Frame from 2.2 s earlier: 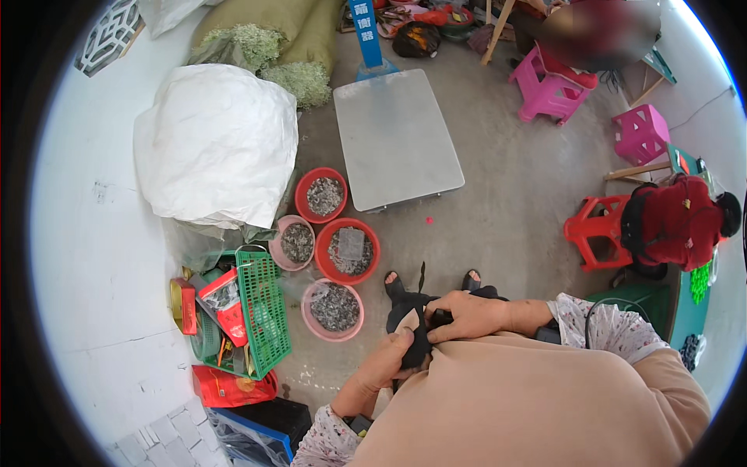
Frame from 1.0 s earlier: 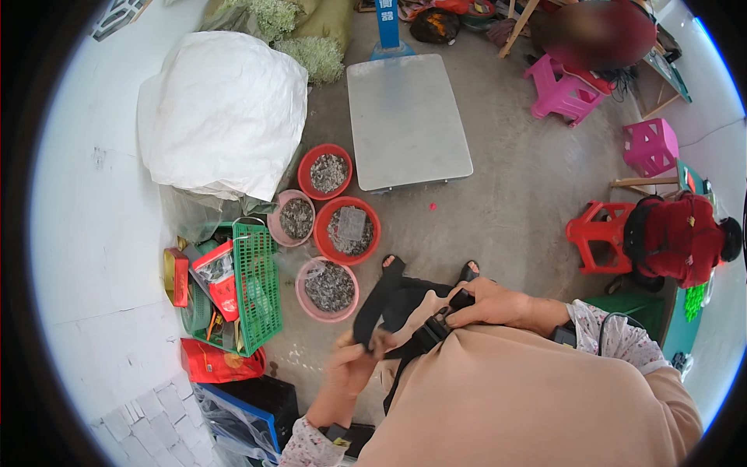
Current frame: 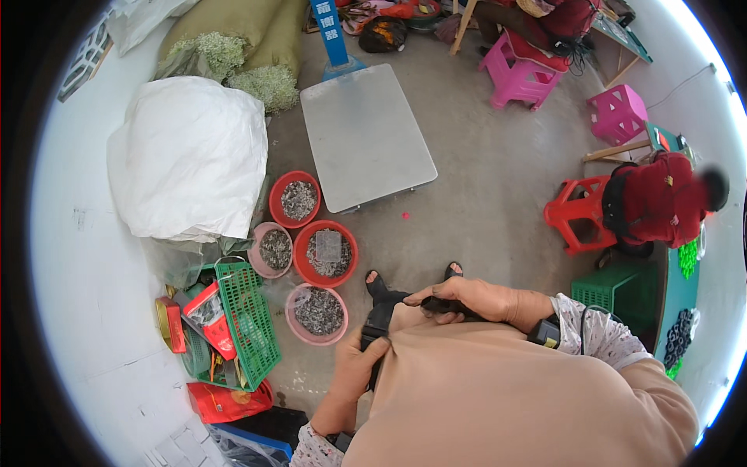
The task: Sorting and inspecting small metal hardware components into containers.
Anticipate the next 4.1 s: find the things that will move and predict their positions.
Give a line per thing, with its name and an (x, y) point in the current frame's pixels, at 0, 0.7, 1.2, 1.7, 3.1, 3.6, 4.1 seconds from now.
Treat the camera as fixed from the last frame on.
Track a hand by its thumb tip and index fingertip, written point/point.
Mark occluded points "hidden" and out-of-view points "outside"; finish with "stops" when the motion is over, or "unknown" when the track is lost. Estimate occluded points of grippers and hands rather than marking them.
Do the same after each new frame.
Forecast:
left hand: (388, 340)/(386, 335) (323, 331)/(332, 330) (290, 342)/(318, 343) (389, 316)/(407, 315) (403, 329)/(411, 322) (413, 327)/(420, 319) (415, 318)/(417, 313)
right hand: (435, 294)/(413, 306) (459, 296)/(440, 269) (498, 281)/(486, 269) (493, 285)/(479, 280) (438, 324)/(429, 315) (448, 315)/(437, 310) (440, 311)/(431, 308)

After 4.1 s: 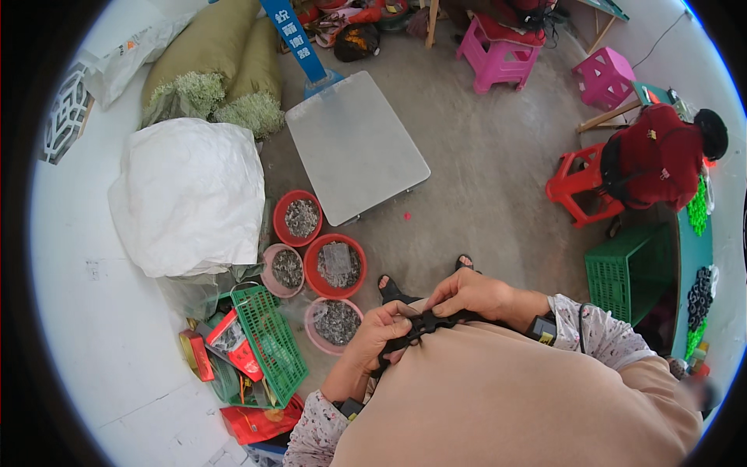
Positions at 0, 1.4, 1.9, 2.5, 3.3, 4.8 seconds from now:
left hand: (411, 320)/(414, 315) (392, 378)/(397, 358) (366, 401)/(368, 395) (395, 430)/(404, 424) (365, 378)/(363, 369) (361, 333)/(361, 331)
right hand: (435, 311)/(428, 309) (451, 334)/(435, 332) (432, 342)/(411, 342) (374, 366)/(360, 367) (383, 336)/(372, 341) (380, 262)/(378, 259)

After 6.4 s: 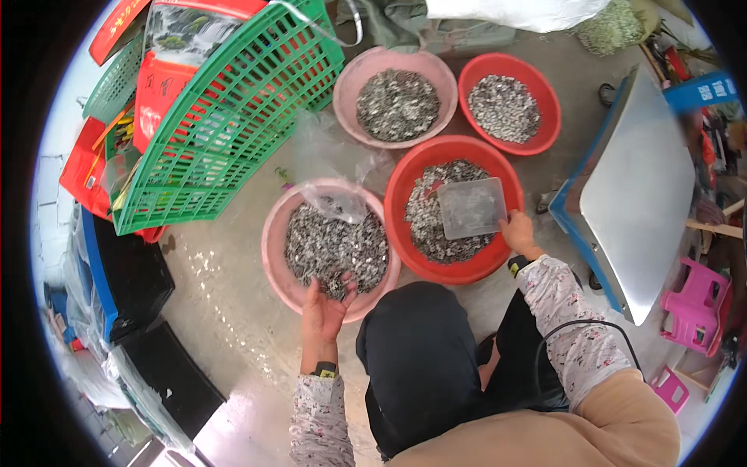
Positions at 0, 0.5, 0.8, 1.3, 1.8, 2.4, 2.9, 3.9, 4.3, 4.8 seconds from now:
clear plastic box: (473, 208) (477, 207) (486, 208) (503, 260) (509, 248) (505, 252) (506, 248) (507, 247) (505, 248) (495, 250)
handful of small metal pieces: (335, 284) (326, 284) (322, 279) (310, 304) (311, 304) (313, 289) (304, 282) (320, 285) (322, 284) (309, 294)
left hand: (314, 275)/(333, 266) (303, 278)/(318, 259) (296, 275)/(313, 250) (277, 302)/(297, 271) (279, 302)/(300, 269) (308, 282)/(307, 265) (305, 292)/(298, 257) (291, 278)/(304, 246) (292, 278)/(307, 242) (281, 288)/(297, 255)
right hand: (499, 221)/(507, 213) (507, 230)/(505, 234) (513, 237)/(505, 228) (530, 273)/(519, 250) (533, 271)/(523, 253) (525, 270)/(518, 252) (521, 266)/(516, 248) (529, 266)/(520, 247) (528, 266)/(520, 248) (517, 265)/(511, 251)

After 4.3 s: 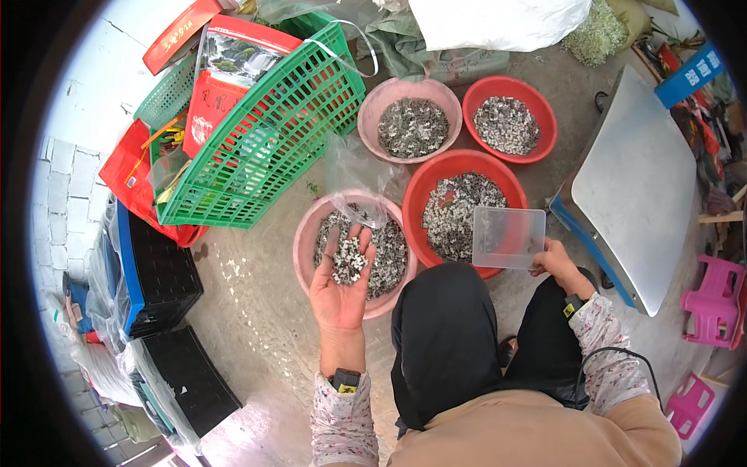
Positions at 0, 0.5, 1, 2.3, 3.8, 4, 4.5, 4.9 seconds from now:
clear plastic box: (508, 238) (492, 242) (496, 239) (518, 229) (397, 118) (399, 127) (393, 132) (398, 137)
handful of small metal pieces: (348, 262) (336, 273) (328, 286) hidden hidden hidden hidden hidden
left hand: (323, 253)/(337, 227) (312, 265)/(327, 240) (305, 282)/(311, 249) (334, 259)/(340, 245) (385, 131)/(384, 103) (393, 145)/(386, 117) (392, 151)/(381, 134) (388, 149)/(387, 139)
right hand: (536, 261)/(528, 247) (525, 260)/(519, 250) (528, 264)/(522, 251) (540, 248)/(534, 235) (574, 296)/(582, 278) (571, 294)/(577, 278) (569, 288)/(573, 273) (567, 285)/(570, 272)

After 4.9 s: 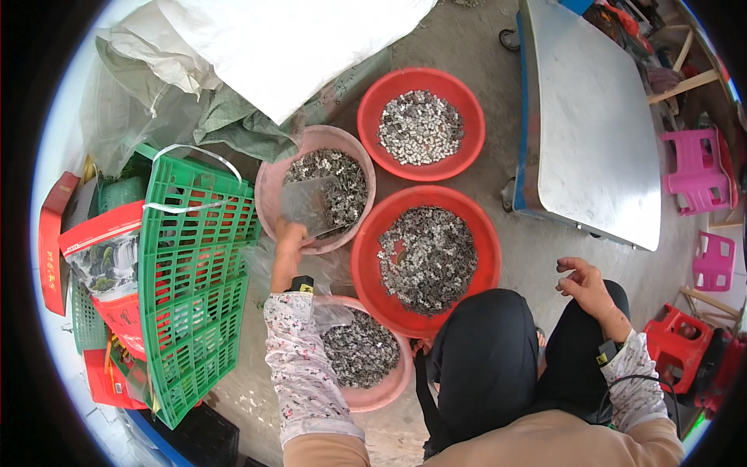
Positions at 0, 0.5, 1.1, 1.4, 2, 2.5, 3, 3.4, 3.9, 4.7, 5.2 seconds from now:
clear plastic box: (306, 205) (299, 210) (307, 170) (314, 190) (319, 199) (319, 202) (313, 206) (303, 186) stops
left hand: (304, 232)/(296, 218) (280, 232)/(283, 219) (305, 197)/(284, 168) (314, 216)/(291, 187) (306, 219)/(302, 185) (304, 226)/(306, 216) (291, 224)/(294, 221) (294, 230)/(282, 229) (361, 211)/(336, 206) (309, 191)/(311, 195) (359, 190)/(353, 172)
right hand: (563, 282)/(560, 263) (560, 281)/(556, 264) (566, 287)/(563, 270) (561, 288)/(557, 272) (564, 289)/(560, 274) (561, 288)/(556, 275) (562, 282)/(557, 271) (558, 282)/(554, 273) (561, 292)/(556, 280) stops

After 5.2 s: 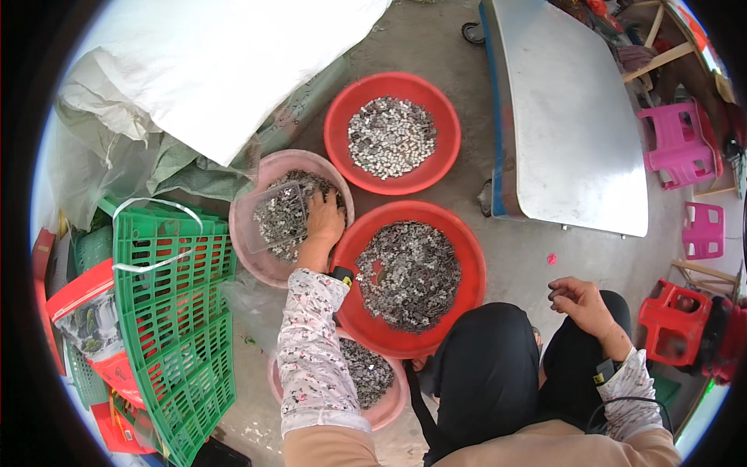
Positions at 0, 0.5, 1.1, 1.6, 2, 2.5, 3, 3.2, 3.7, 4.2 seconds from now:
clear plastic box: (274, 216) (274, 216) (274, 216) (274, 216) (274, 216) (274, 216) (274, 216) (275, 220) (282, 218) (334, 288)
left hand: (339, 207)/(331, 188) (344, 211)/(337, 209) (301, 198)/(304, 201) (344, 214)/(344, 204) (345, 225)/(335, 220) (337, 224)/(332, 223) (280, 228)/(275, 233) (280, 231)/(287, 236) (282, 241)/(282, 235) (299, 315)/(300, 304)
right hand: (558, 299)/(553, 288) (558, 300)/(553, 288) (555, 299)/(549, 287) (551, 297)/(545, 287) (555, 298)/(549, 286) (552, 296)/(546, 286) (551, 295)/(545, 286) (548, 294)/(542, 284) (548, 297)/(543, 284) (542, 328)/(533, 315)

